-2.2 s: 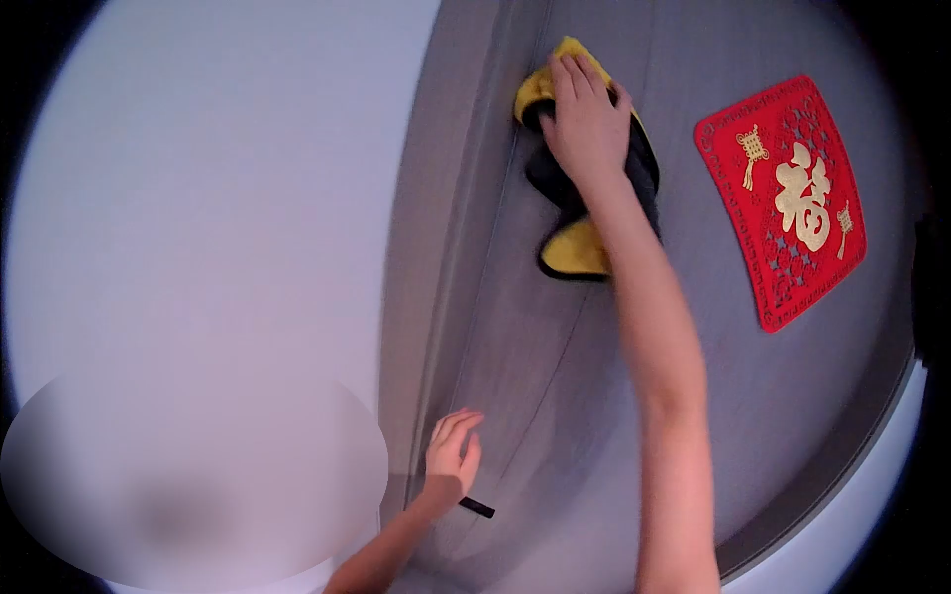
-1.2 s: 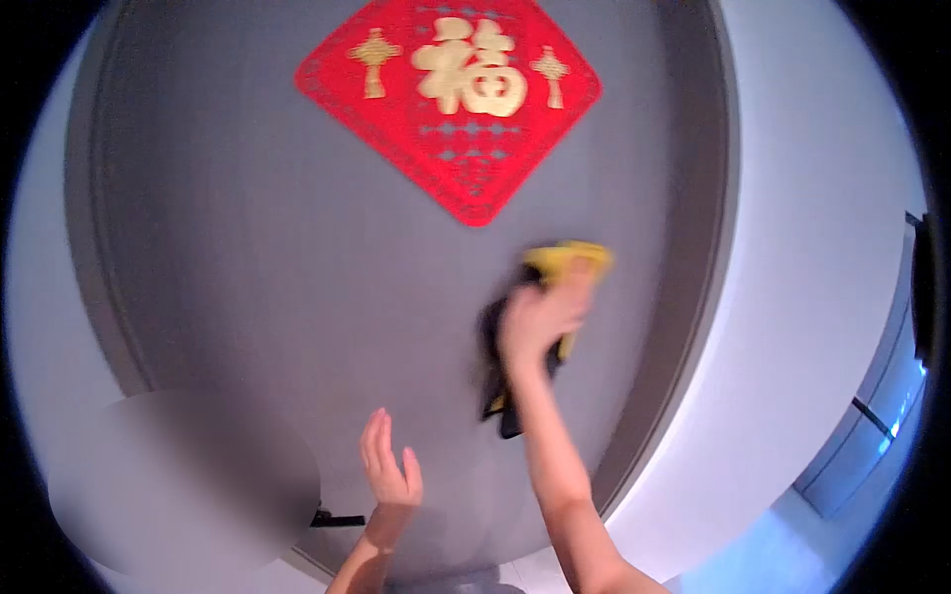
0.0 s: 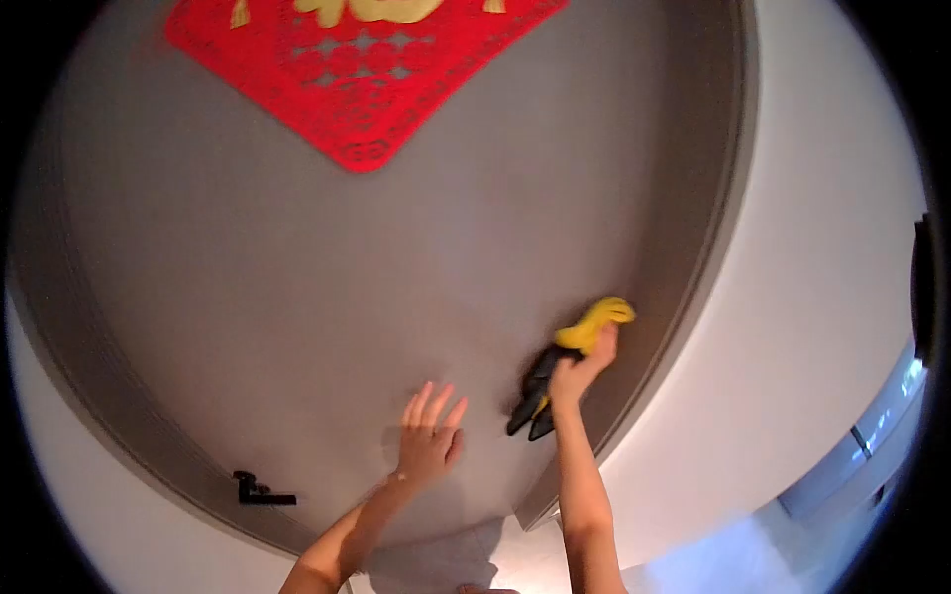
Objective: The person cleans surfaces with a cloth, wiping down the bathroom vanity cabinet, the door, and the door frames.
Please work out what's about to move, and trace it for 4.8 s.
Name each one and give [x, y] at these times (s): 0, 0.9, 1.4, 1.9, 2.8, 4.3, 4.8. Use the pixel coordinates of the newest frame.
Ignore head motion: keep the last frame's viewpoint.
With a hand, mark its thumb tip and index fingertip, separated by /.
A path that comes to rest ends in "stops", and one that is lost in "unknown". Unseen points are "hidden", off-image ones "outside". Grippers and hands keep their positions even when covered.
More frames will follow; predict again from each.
yellow and dark gray cloth: [568, 356] [244, 429] [288, 455] [407, 448] [379, 462] [485, 453] [505, 415]
left hand: [455, 429]/[462, 401] [270, 514]/[270, 508] [265, 496]/[280, 498] [287, 503]/[303, 507] [322, 467]/[337, 469] [415, 459]/[421, 436] [383, 486]/[382, 467]
right hand: [567, 354]/[602, 325] [237, 456]/[208, 444] [280, 483]/[254, 477] [400, 469]/[380, 471] [359, 479]/[346, 471] [496, 443]/[513, 436] [504, 409]/[524, 402]

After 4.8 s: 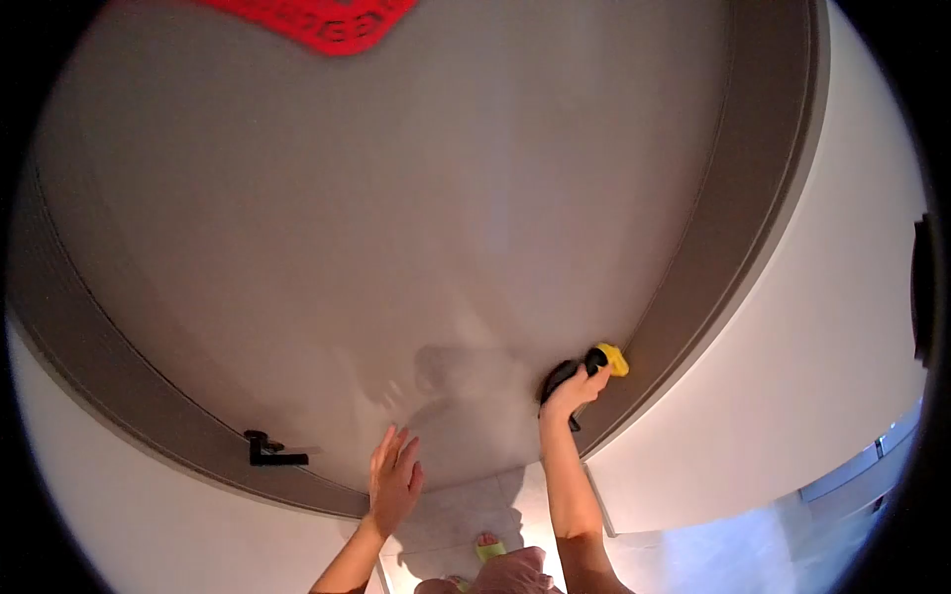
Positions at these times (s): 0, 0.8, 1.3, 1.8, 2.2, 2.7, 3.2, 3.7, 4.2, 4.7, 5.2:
yellow and dark gray cloth: [585, 376] [604, 381] [442, 458] [593, 392] [324, 428] [389, 483] [319, 465] [377, 486] [388, 486] [471, 434] [485, 475]
left hand: [418, 468]/[419, 443] [462, 479]/[461, 460] [458, 488]/[455, 482] [397, 462]/[374, 453] [384, 447]/[366, 435] [339, 503]/[323, 496] [319, 497]/[313, 486] [317, 493]/[312, 484] [343, 499]/[332, 492] [406, 481]/[401, 472] [449, 498]/[447, 491]
right hand: [585, 368]/[612, 360] [607, 383]/[635, 361] [419, 460]/[396, 464] [605, 376]/[643, 367] [306, 434]/[285, 431] [382, 469]/[366, 476] [306, 463]/[283, 461] [370, 486]/[357, 485] [374, 486]/[365, 479] [479, 418]/[453, 421] [466, 487]/[455, 487]

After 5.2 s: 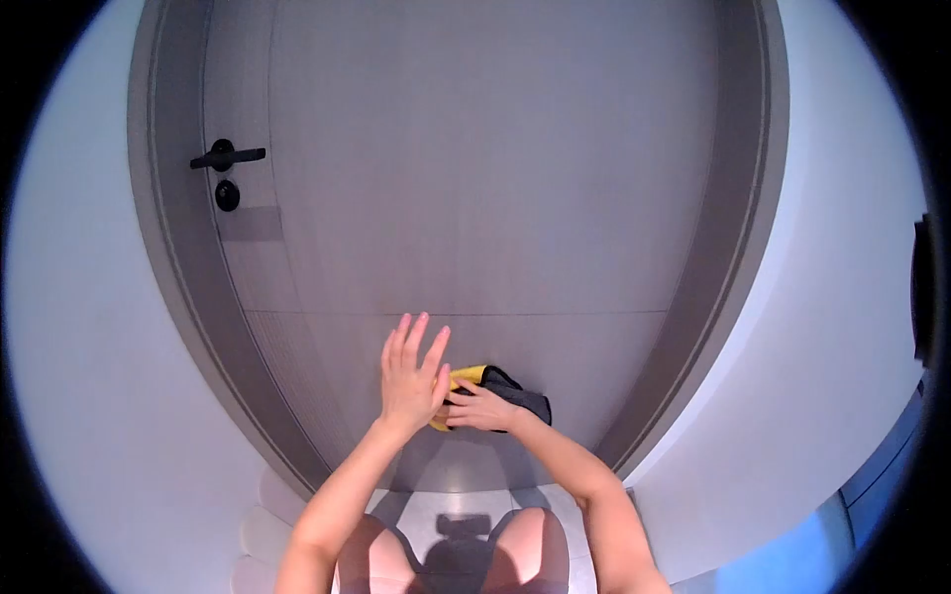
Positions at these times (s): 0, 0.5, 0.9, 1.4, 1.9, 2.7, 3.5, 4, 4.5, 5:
yellow and dark gray cloth: [490, 395] [591, 163] [524, 383] [642, 163] [568, 413] [654, 271] [628, 253] [620, 200] [567, 41] [488, 273]
left hand: [441, 365]/[442, 327] [470, 325]/[479, 287] [481, 348]/[489, 318] [508, 331]/[522, 298] [509, 333]/[519, 292] [508, 359]/[520, 324] [534, 277]/[538, 232] [479, 244]/[454, 221] [446, 218]/[438, 213] [394, 224]/[370, 231]
right hand: [461, 418]/[444, 414] [593, 141]/[602, 101] [513, 394]/[495, 385] [622, 152]/[632, 118] [563, 420]/[578, 395] [633, 263]/[637, 235] [633, 249]/[652, 230] [620, 193]/[634, 179] [544, 38]/[546, 3] [468, 297]/[440, 291]

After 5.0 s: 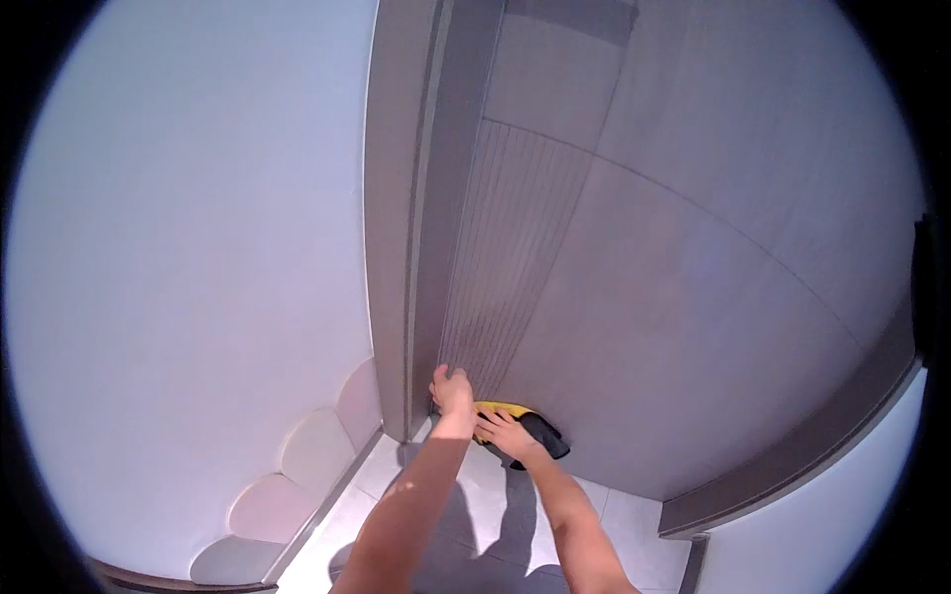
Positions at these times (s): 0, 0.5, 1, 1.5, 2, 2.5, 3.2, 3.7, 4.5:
yellow and dark gray cloth: [519, 429] [552, 228] [526, 408] [642, 276] [615, 417] [698, 376] [796, 303] [688, 454] [490, 447]
left hand: [450, 377]/[441, 370] [452, 345]/[447, 347] [447, 343]/[439, 331] [545, 377]/[534, 324] [538, 396]/[554, 348] [597, 414]/[621, 375] [602, 420]/[627, 388] [577, 424]/[597, 398] [421, 427]/[425, 411]
right hand: [488, 438]/[472, 425] [550, 234]/[529, 185] [517, 419]/[492, 404] [629, 275]/[620, 240] [613, 424]/[588, 417] [692, 375]/[696, 362] [814, 303]/[807, 264] [691, 452]/[706, 446] [491, 442]/[514, 458]

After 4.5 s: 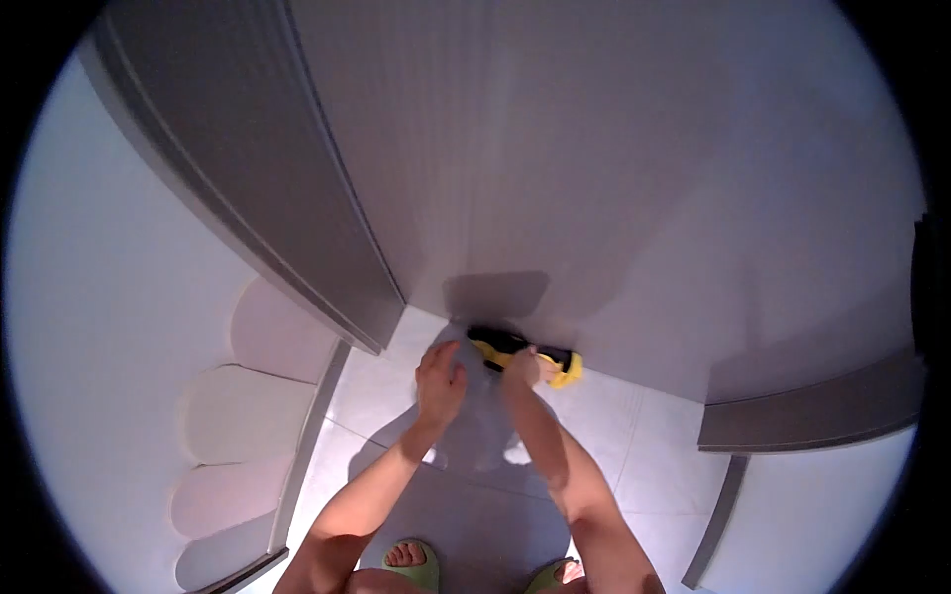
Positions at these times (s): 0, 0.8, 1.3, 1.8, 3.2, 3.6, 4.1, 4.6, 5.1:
yellow and dark gray cloth: [525, 355] [407, 353] [437, 495] hidden hidden hidden hidden hidden hidden
left hand: [457, 368]/[457, 343] [386, 401]/[390, 397] [285, 469]/[352, 463] unknown
right hand: [526, 348]/[555, 368] [401, 343]/[413, 342] [472, 435]/[409, 428] unknown

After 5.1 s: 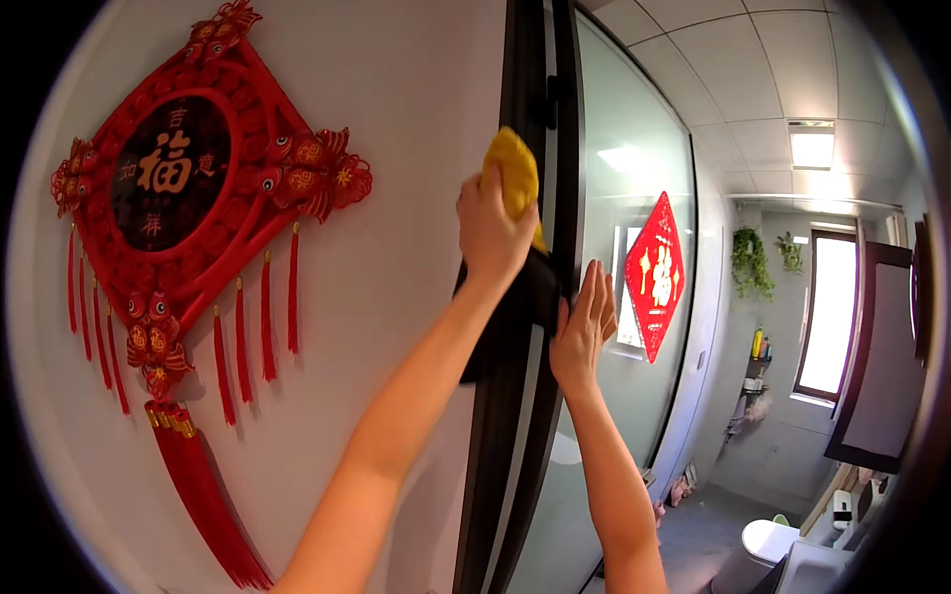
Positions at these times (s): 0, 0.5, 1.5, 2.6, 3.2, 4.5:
yellow and dark gray cloth: [508, 245] [511, 239] [475, 507] [491, 447] [473, 568] [496, 513]
left hand: [532, 204]/[493, 161] [532, 181]/[497, 148] [488, 510]/[467, 478] [504, 423]/[472, 395] [475, 547]/[478, 531] [432, 517]/[444, 516]
right hand: [564, 300]/[593, 265] [564, 303]/[586, 269] [541, 474]/[556, 442] [524, 538]/[529, 513] [464, 572]/[487, 538] [476, 527]/[480, 503]

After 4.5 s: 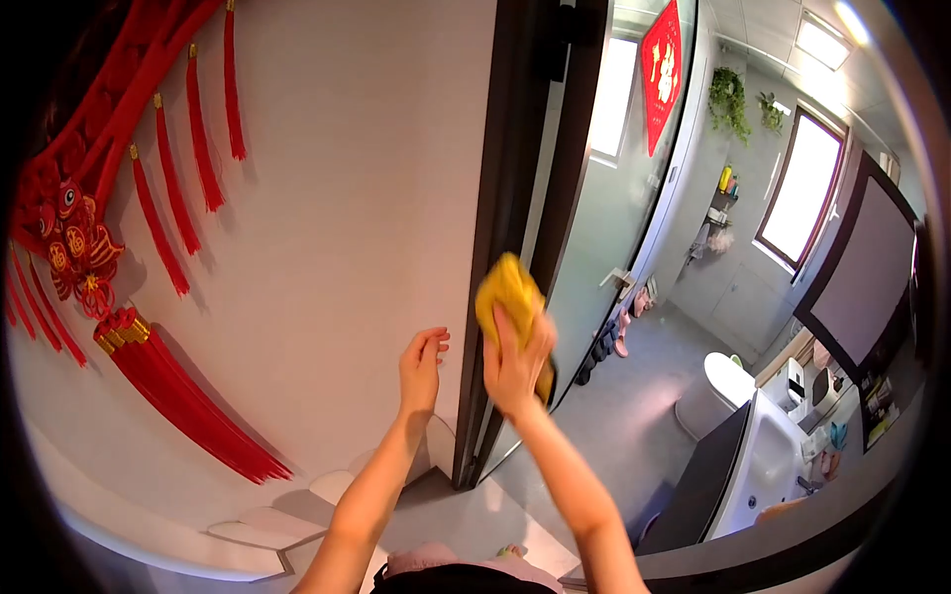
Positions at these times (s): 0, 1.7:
yellow and dark gray cloth: [514, 319] [480, 405]
left hand: [433, 335]/[445, 331] [456, 366]/[465, 351]
right hand: [490, 339]/[495, 308] [464, 413]/[474, 394]

